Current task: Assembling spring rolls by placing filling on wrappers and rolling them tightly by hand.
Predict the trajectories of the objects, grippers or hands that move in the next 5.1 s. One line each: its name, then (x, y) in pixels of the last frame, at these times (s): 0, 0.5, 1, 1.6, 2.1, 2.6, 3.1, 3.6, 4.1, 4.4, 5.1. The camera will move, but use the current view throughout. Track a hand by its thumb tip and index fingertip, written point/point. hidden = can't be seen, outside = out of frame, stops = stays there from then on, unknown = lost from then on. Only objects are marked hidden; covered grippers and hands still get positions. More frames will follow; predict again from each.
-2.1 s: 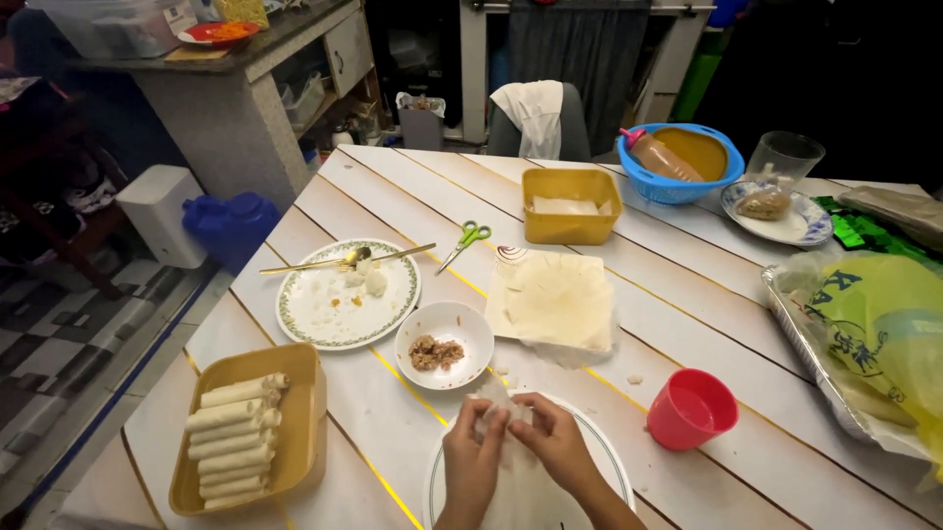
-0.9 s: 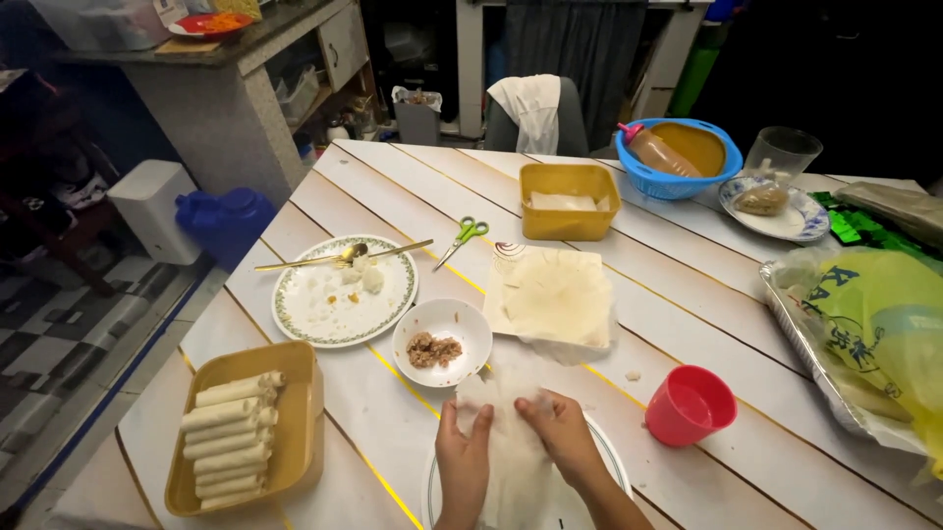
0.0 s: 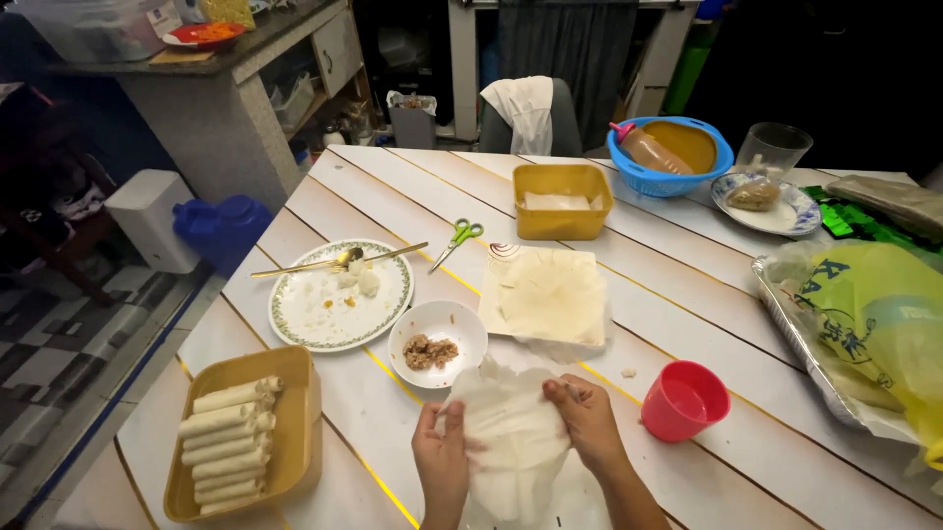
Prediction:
thin spring roll wrapper: (511, 439) (511, 452) (520, 462) (507, 444) (514, 432) (516, 452) (524, 448) (524, 463) (520, 475) (523, 470) (513, 442)
left hand: (460, 404)/(461, 419) (502, 424)/(499, 419) (497, 420)/(497, 426) (475, 409)/(480, 416) (469, 406)/(478, 407) (502, 422)/(499, 428) (490, 417)/(502, 423) (493, 420)/(491, 434) (497, 422)/(501, 419) (506, 421)/(494, 426) (525, 447)/(492, 417)
right hand: (548, 381)/(553, 404) (525, 431)/(524, 410) (516, 414)/(518, 422) (522, 405)/(527, 418) (546, 394)/(552, 404) (538, 434)/(540, 426) (545, 406)/(540, 416) (546, 412)/(542, 427) (523, 426)/(529, 438) (530, 418)/(533, 431) (535, 407)/(534, 420)

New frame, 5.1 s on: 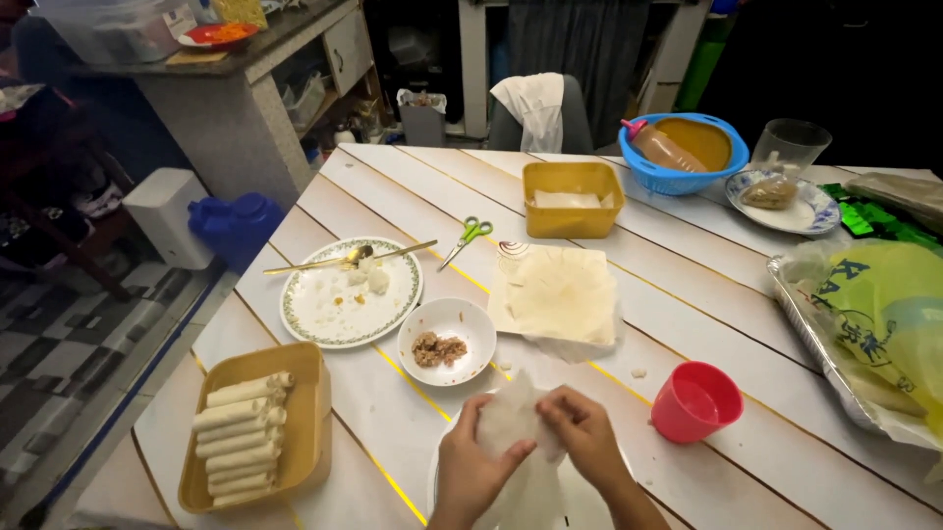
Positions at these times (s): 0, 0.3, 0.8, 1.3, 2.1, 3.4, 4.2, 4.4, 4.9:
thin spring roll wrapper: (519, 439) (509, 429) (484, 422) (514, 419) (506, 438) (478, 429) (468, 439) stops
left hand: (531, 444)/(499, 413) (483, 416)/(484, 409) (434, 403)/(451, 382) (463, 405)/(463, 389) (444, 401)/(463, 404) (434, 405)/(445, 406) (413, 427)/(417, 423) (410, 429)/(414, 425) (406, 434)/(409, 428)
right hand: (542, 404)/(541, 417) (536, 438)/(531, 410) (507, 433)/(499, 413) (561, 375)/(528, 383) (550, 381)/(557, 410) (592, 363)/(585, 387) (615, 362)/(600, 364) (620, 362)/(603, 366) (625, 358)/(612, 372)

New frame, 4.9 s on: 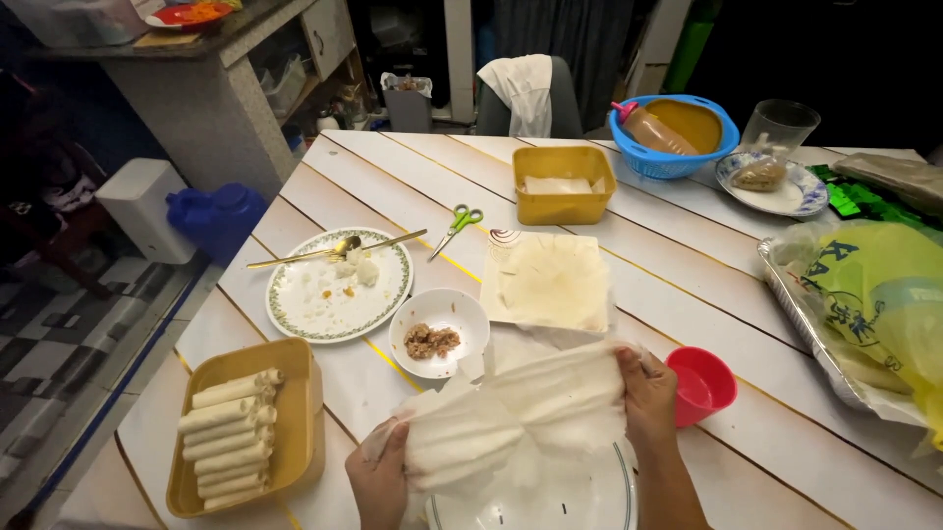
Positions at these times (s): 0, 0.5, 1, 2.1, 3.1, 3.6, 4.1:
thin spring roll wrapper: (463, 437) (450, 449) (366, 448) (506, 464) (530, 482) (537, 387) (529, 457)
thin spring roll wrapper: (569, 393) (576, 405) (629, 385) (548, 280) stops
left hand: (402, 428)/(405, 421) (393, 432)/(400, 423) (325, 432)/(334, 428) (453, 435)/(449, 444) (502, 430)/(504, 413) (511, 431)/(521, 435) (489, 415)/(500, 401)
right hand: (623, 346)/(610, 360) (630, 352)/(618, 359) (671, 348)/(652, 352) (539, 428)/(537, 420) (549, 441)/(553, 424) (583, 415)/(567, 410) (593, 478)/(572, 488)

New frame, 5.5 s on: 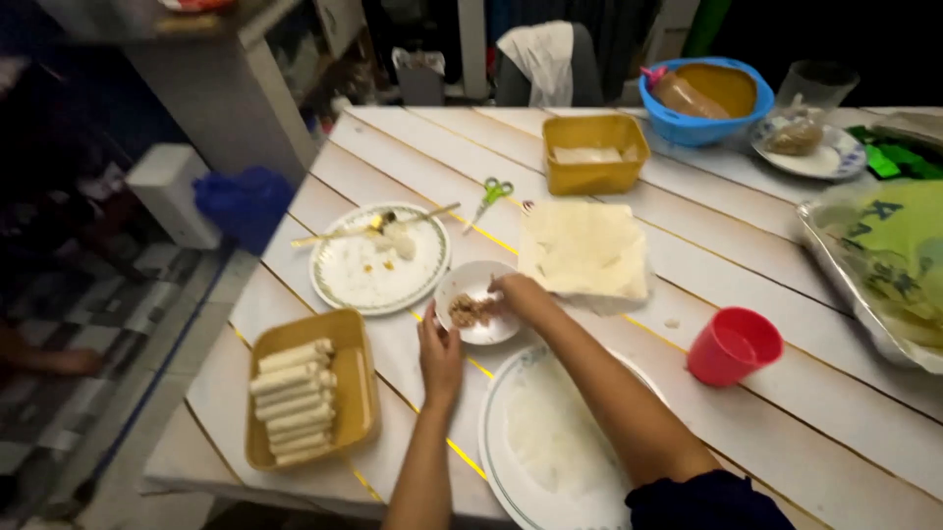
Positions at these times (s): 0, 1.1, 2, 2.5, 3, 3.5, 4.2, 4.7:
brown minced filling: (473, 311) (467, 307) (461, 308) (460, 308) (464, 307) (453, 305) (462, 308) (465, 306)
right hand: (494, 303)/(489, 291) (484, 297)/(480, 296) (487, 307)/(482, 299) (484, 309)/(485, 305) (493, 306)/(489, 300) (475, 300)/(472, 293) (494, 311)/(485, 299) (493, 297)/(483, 290)

